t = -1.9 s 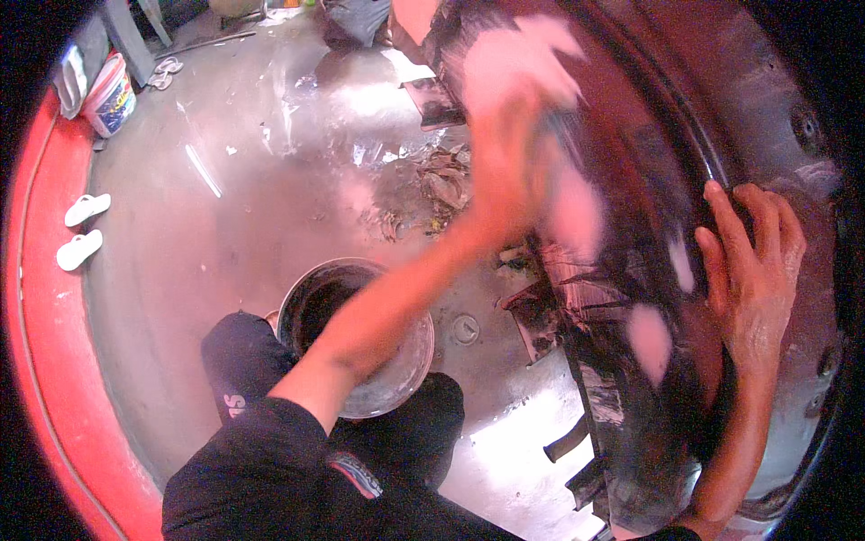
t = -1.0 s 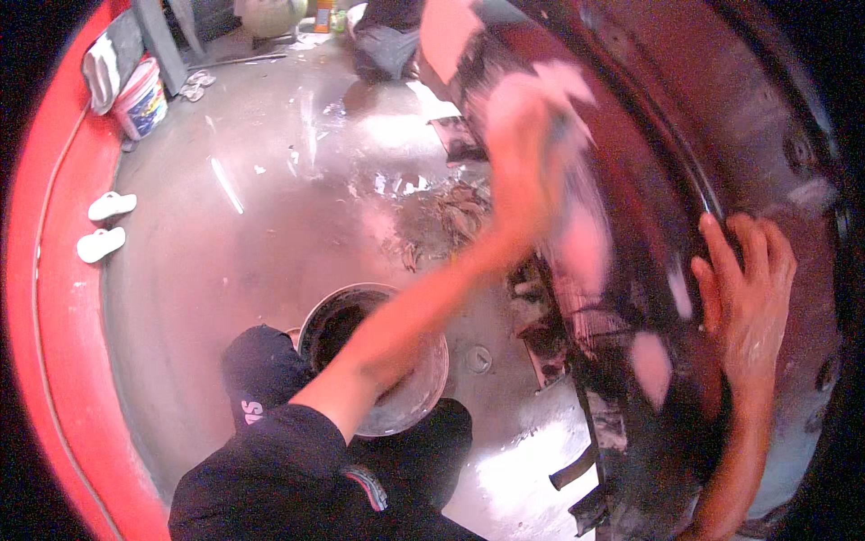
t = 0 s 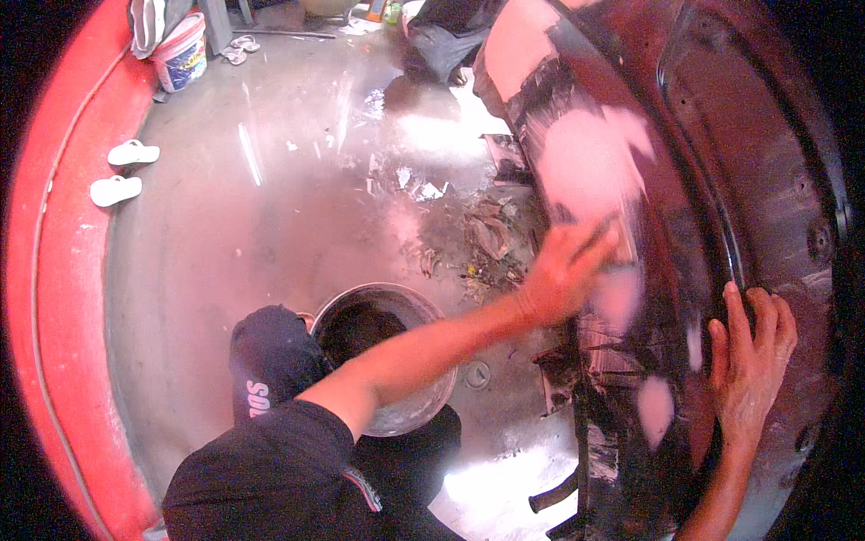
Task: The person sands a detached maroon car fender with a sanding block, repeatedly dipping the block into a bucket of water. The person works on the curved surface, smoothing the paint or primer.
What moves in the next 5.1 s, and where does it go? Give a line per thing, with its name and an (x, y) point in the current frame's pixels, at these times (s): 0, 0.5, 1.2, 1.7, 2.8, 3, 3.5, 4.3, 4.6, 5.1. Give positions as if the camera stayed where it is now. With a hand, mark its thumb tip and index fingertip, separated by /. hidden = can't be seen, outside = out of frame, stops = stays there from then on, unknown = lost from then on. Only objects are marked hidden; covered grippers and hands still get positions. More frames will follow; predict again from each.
sanding block wrapped in dark sandpaper: (604, 246) (576, 213) (569, 216) (613, 261) (590, 104) (633, 232) (594, 258) (571, 242) (531, 146) (574, 244)
left hand: (594, 266)/(613, 230) (577, 219)/(571, 173) (574, 224)/(558, 180) (602, 283)/(616, 234) (600, 131)/(584, 83) (619, 229)/(626, 184) (591, 272)/(595, 225) (572, 243)/(555, 203) (540, 151)/(515, 120) (577, 252)/(564, 208)

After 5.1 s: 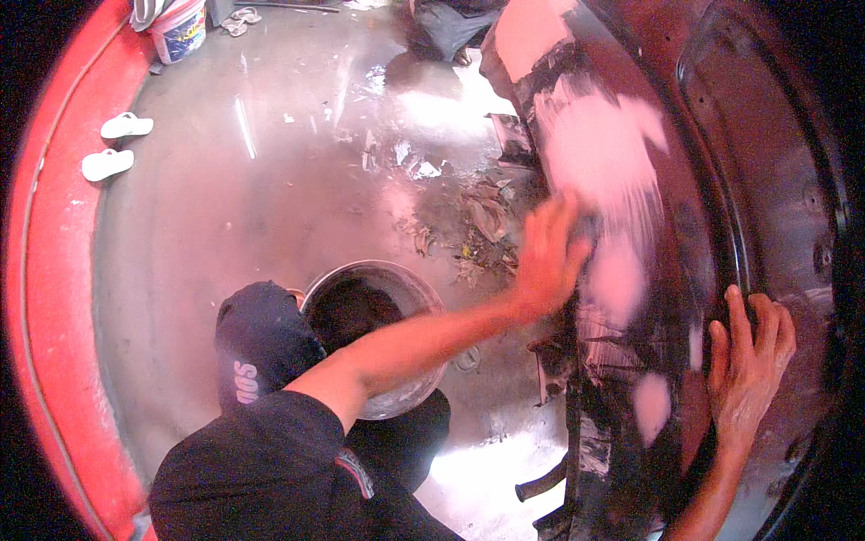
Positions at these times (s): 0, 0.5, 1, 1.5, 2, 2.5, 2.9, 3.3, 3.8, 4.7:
sanding block wrapped in dark sandpaper: (580, 233) (600, 227) (611, 165) (603, 101) (444, 99) (422, 97) (431, 87) (454, 114) (461, 119) (538, 222)
left hand: (582, 241)/(572, 195) (594, 231)/(601, 184) (613, 175)/(615, 125) (611, 122)/(596, 74) (450, 76)/(437, 71) (419, 71)/(403, 69) (432, 55)/(424, 52) (459, 88)/(450, 83) (467, 102)/(463, 97) (551, 221)/(523, 175)
right hand: (732, 327)/(742, 291) (719, 327)/(737, 288) (726, 332)/(741, 293) (722, 338)/(738, 300) (561, 242)/(585, 160) (534, 141)/(551, 73) (571, 311)/(604, 221) (569, 346)/(614, 269) (562, 306)/(589, 221) (531, 290)/(560, 235)

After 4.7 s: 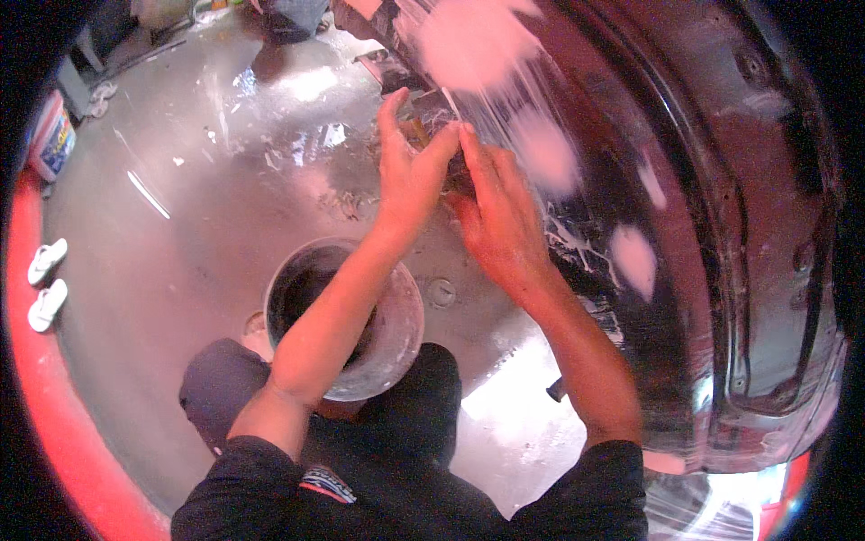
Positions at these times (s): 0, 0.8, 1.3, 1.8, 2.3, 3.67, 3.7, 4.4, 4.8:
sanding block wrapped in dark sandpaper: (441, 133) (544, 188) (511, 108) (571, 225) (561, 213) (496, 68) (499, 64) (546, 211) (545, 170)
left hand: (453, 126)/(409, 97) (452, 140)/(452, 139) (413, 123)/(422, 125) (369, 105)/(377, 103) (365, 110)/(373, 107) (371, 120)/(378, 119) (377, 122)/(383, 121) (342, 112)/(349, 108) (350, 111)/(357, 109)
right hand: (463, 198)/(466, 133) (568, 225)/(532, 187) (546, 137)/(505, 105) (594, 253)/(561, 223) (583, 232)/(550, 196) (533, 113)/(489, 80) (526, 93)/(482, 60) (565, 231)/(535, 199) (566, 209)/(534, 171)

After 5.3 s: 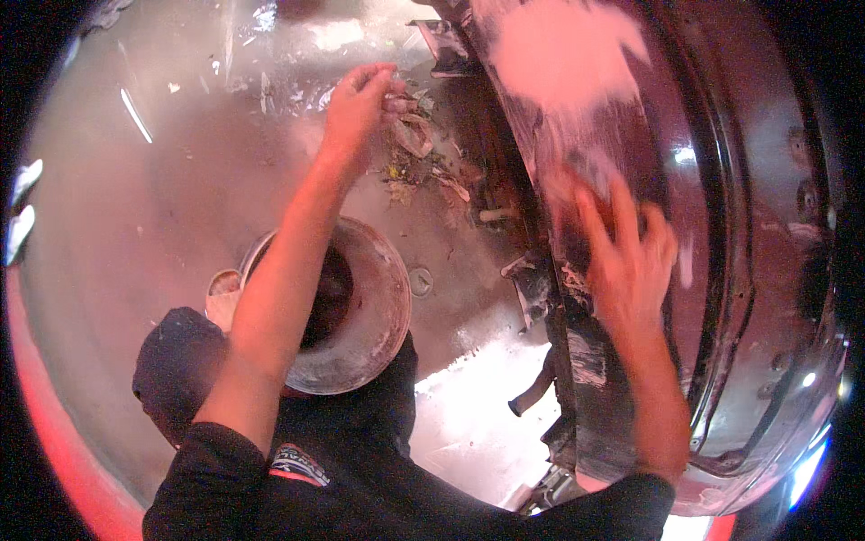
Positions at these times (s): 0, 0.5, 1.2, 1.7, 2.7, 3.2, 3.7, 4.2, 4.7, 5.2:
sanding block wrapped in dark sandpaper: (595, 192) (402, 98) (291, 116) (336, 133) (308, 169) (340, 230) (388, 236) (307, 159) (319, 151) (306, 128)
wet maroon rag: hidden hidden hidden hidden hidden (383, 220) (401, 256) (491, 187) (560, 46) (524, 70)
left hand: (388, 71)/(394, 68) (375, 85)/(412, 79) (299, 84)/(287, 84) (340, 98)/(326, 93) (320, 152)/(323, 140) (363, 227)/(361, 197) (414, 233)/(413, 186) (325, 130)/(327, 96) (329, 119)/(324, 102) (311, 96)/(309, 79)
right hand: (599, 237)/(583, 191) (407, 137)/(419, 79) (301, 280)/(306, 261) (331, 270)/(333, 264) (336, 267)/(342, 264) (399, 231)/(401, 230) (425, 247)/(391, 233) (538, 151)/(545, 127) (549, 27)/outside (514, 114)/(510, 94)

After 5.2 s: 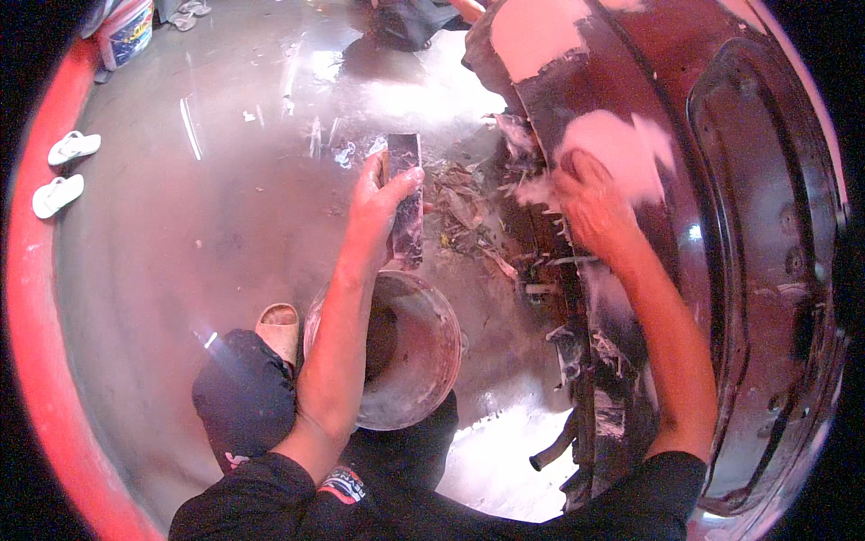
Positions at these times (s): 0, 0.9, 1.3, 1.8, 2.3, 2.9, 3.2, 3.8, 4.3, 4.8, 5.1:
sanding block wrapped in dark sandpaper: (404, 199) (394, 204) (458, 172) (580, 126) (614, 139) (608, 129) (621, 139) (604, 120) (588, 160) (586, 234) (545, 143)
left hand: (416, 174)/(409, 155) (408, 180)/(381, 159) (482, 169)/(452, 137) (598, 136)/(582, 94) (626, 149)/(620, 123) (621, 138)/(613, 97) (628, 145)/(633, 104) (611, 129)/(606, 85) (595, 166)/(589, 126) (592, 223)/(584, 184) (561, 148)/(540, 109)
right hand: (567, 208)/(565, 190) (379, 328)/(382, 318) (564, 333)/(574, 308) (763, 308)/(778, 286) (772, 302)/(787, 275) (763, 310)/(777, 286) (765, 311)/(780, 286) (764, 305)/(775, 279) (765, 305)/(774, 276) (764, 306)/(772, 278) (762, 299)/(770, 271)

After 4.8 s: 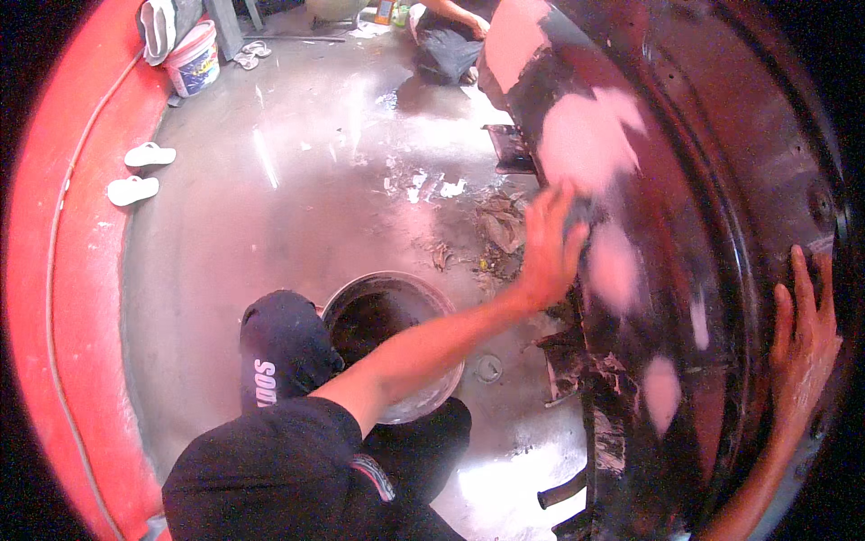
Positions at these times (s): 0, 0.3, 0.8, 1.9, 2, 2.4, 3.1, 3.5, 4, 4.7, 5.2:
sanding block wrapped in dark sandpaper: (573, 227) (529, 142) (563, 207) (602, 157) (577, 93) (573, 90) (596, 218) (583, 224) (567, 215) (554, 168) (614, 206)
left hand: (579, 215)/(563, 173) (545, 145)/(519, 111) (570, 200)/(545, 163) (609, 170)/(599, 121) (593, 107)/(571, 66) (582, 100)/(565, 59) (592, 201)/(588, 157) (582, 215)/(576, 172) (573, 206)/(555, 164) (569, 174)/(550, 134) (613, 212)/(613, 164)

